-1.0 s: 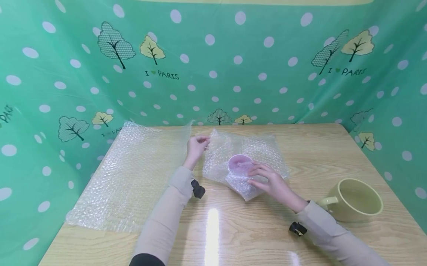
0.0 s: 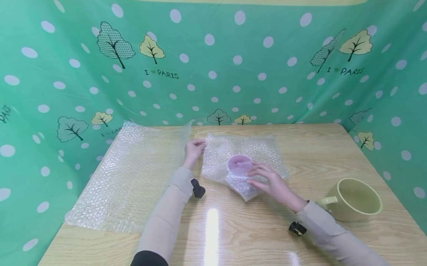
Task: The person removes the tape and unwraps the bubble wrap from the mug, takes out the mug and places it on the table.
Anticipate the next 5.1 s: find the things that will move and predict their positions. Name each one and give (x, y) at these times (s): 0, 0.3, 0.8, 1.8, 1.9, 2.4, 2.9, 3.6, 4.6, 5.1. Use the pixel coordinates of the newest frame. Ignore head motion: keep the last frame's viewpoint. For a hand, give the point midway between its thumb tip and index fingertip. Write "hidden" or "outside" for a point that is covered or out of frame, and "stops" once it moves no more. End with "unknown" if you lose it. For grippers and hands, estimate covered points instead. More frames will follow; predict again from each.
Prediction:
left hand: (203, 143) (202, 140) (208, 137) (224, 155) (225, 157) (226, 165) (226, 168) stops

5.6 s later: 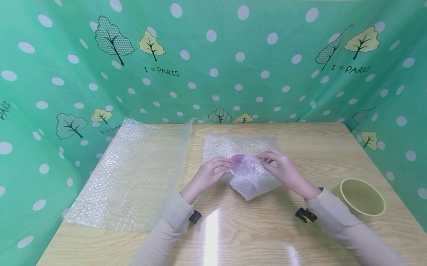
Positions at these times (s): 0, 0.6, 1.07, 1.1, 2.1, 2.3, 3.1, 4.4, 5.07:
clear bubble wrap sheet: (246, 165) (246, 165) (246, 165) (246, 165) (246, 167) (246, 167) (247, 169) (249, 173) (249, 173)
right hand: (258, 162) (265, 166) (270, 170) (270, 170) (278, 178) (281, 180) (292, 184) (303, 207) (305, 201)

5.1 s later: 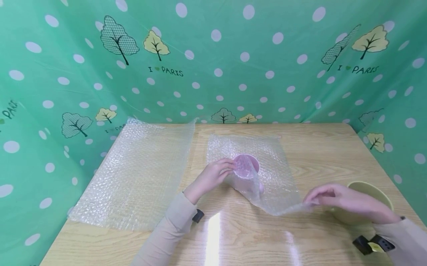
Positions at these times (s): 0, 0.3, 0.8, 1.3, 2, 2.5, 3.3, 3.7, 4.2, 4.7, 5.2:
right hand: (311, 204) (309, 192) (303, 175) (286, 164) (265, 155) (254, 154) (249, 158) stops

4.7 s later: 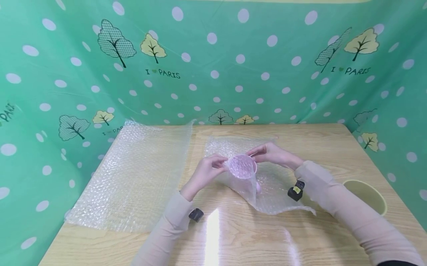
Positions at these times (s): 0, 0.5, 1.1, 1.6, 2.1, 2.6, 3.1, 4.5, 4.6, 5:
clear bubble wrap sheet: (252, 176) (252, 180) (253, 186) (252, 189) (252, 193) (251, 195) (250, 196) stops
left hand: (226, 166) (224, 169) (221, 174) (219, 179) (216, 188) (211, 194) (209, 203) (204, 208) (204, 205) (214, 193)
right hand: (247, 159) (247, 159) (246, 159) (246, 159) (246, 159) (247, 159) (246, 159) (246, 159) (247, 158) (256, 156)

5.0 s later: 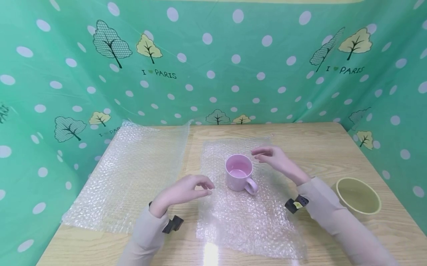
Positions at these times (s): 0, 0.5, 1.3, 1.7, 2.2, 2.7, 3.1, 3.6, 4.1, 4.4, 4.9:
pink mug: (239, 173) (239, 173) (239, 173) (239, 173) (239, 173) (239, 173) (239, 173) (242, 168) (254, 162) (262, 161) (275, 159)
left hand: (210, 193) (224, 170) (234, 163) (233, 165) (232, 166) (232, 168) (233, 168) (236, 163) (248, 157) (256, 155) (269, 153)
right hand: (253, 155) (263, 162) (262, 176) (258, 181) (253, 186) (251, 188) (252, 187) (255, 183) (268, 177) (275, 176) (288, 175)

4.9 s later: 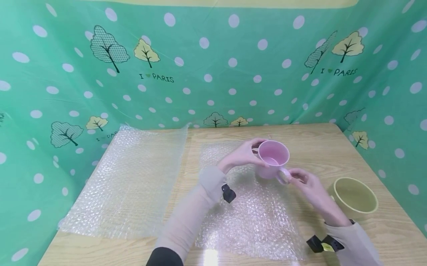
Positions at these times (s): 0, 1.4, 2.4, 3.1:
pink mug: (273, 160) (298, 160) (301, 163) hidden
left hand: (267, 154) (292, 152) (294, 156) unknown
right hand: (286, 176) (309, 177) (315, 181) unknown

